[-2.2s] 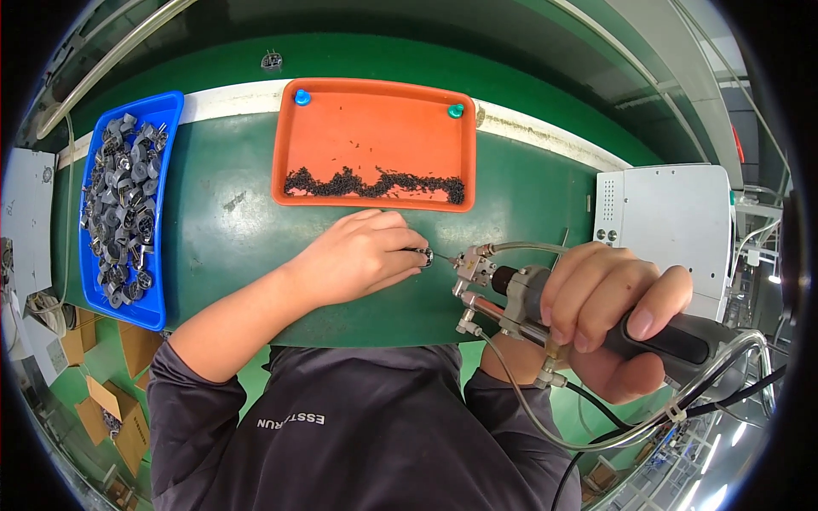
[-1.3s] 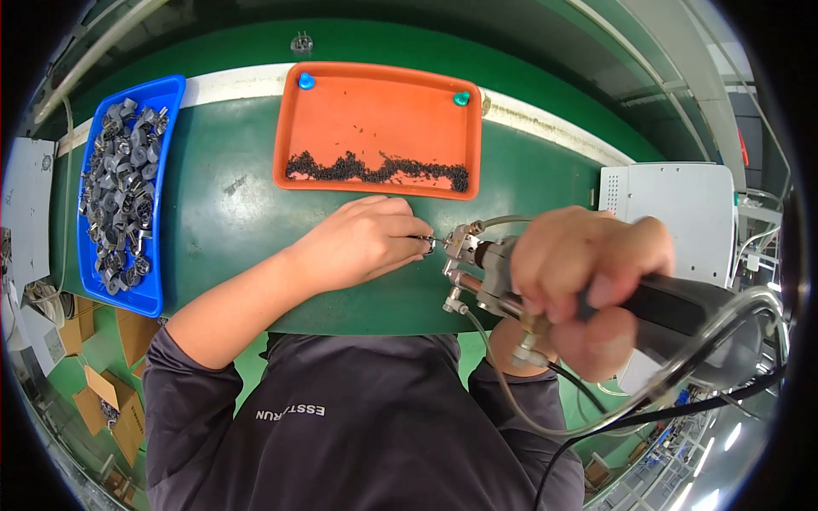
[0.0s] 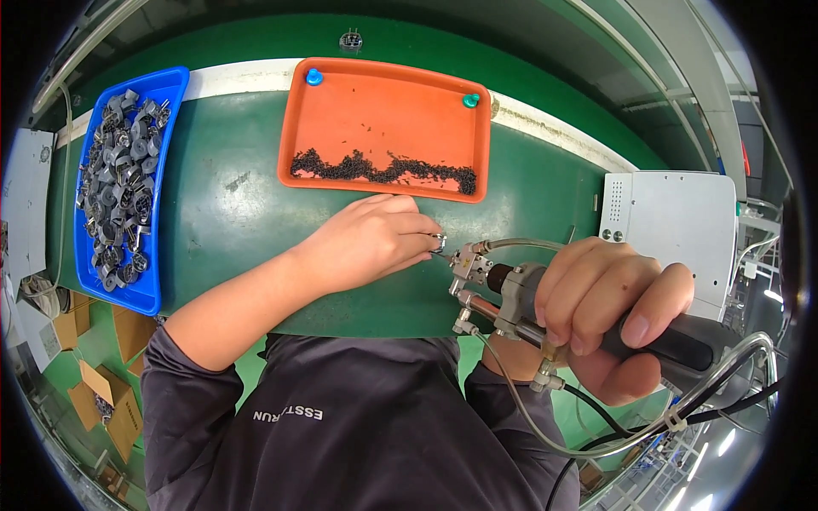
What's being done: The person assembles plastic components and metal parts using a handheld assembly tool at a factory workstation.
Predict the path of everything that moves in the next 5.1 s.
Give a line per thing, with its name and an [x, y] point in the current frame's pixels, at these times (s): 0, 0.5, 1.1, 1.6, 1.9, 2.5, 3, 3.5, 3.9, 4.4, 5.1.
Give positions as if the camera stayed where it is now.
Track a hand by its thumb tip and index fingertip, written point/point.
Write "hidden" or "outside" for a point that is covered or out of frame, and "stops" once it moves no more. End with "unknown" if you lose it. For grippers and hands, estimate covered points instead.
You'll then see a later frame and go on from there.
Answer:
handheld power screwdriver with screw feeder: [594, 313] [598, 348] [640, 352] [636, 326] [624, 318] [613, 312] [597, 302] [615, 333] [626, 314] [624, 311] [617, 336]
small round plastic and metal component: [350, 41] [350, 41] [350, 41] [420, 51] [432, 251] stops
left hand: [422, 258]/[428, 244] [410, 259]/[416, 249] [260, 70]/[260, 52] [408, 70]/[406, 65] [420, 265]/[418, 254] [421, 266]/[422, 255] [424, 266]/[424, 254] [434, 269]/[440, 251] [397, 186]/[396, 172] [418, 265]/[424, 253] [427, 262]/[433, 249]
right hand: [646, 401]/[637, 328] [624, 392]/[634, 336] [655, 406]/[672, 347] [678, 394]/[683, 330] [636, 419]/[668, 334] [625, 413]/[650, 322] [644, 391]/[647, 311] [668, 432]/[677, 363] [668, 397]/[678, 323] [680, 394]/[686, 315] [679, 437]/[690, 375]

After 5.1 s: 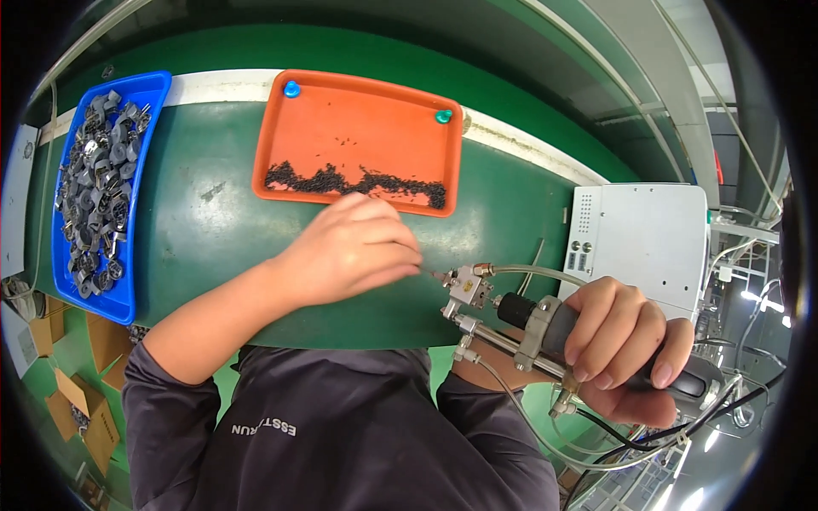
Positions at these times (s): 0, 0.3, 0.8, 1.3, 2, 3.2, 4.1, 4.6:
handheld power screwdriver with screw feeder: [588, 342] [595, 316] [597, 322] [576, 318] [588, 321] [577, 315] [570, 315] [582, 288]
left hand: [402, 274]/[408, 261] [395, 272]/[396, 259] [392, 276]/[399, 266] [409, 282]/[419, 266] [374, 191]/[379, 176] [397, 276]/[399, 264] stops
right hand: [656, 435]/[662, 375] [669, 396]/[660, 334] [672, 393]/[682, 321] [659, 403]/[663, 329] [636, 378]/[636, 323] [637, 394]/[625, 324] [635, 399]/[619, 332] [608, 316]/[593, 272]

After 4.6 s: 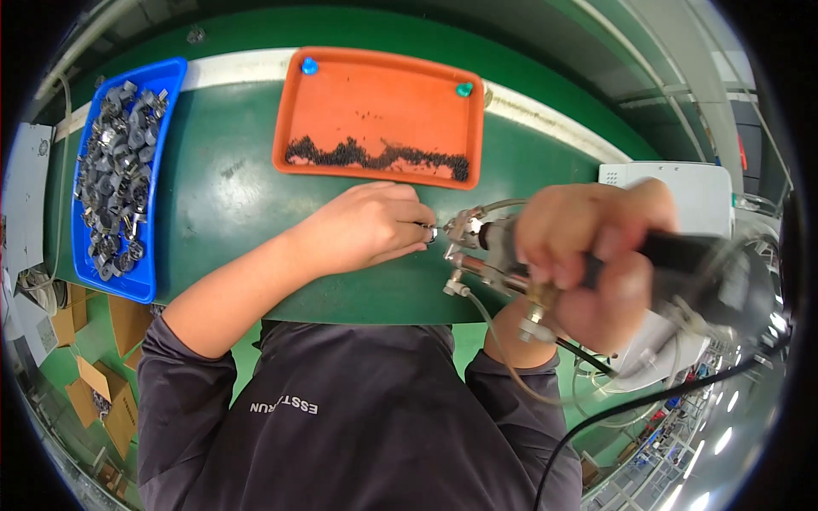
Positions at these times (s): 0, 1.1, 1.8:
handheld power screwdriver with screw feeder: [601, 258] [584, 302] [565, 323]
right hand: [628, 286]/[612, 243] [622, 402]/[638, 314] [544, 371]/[572, 310]

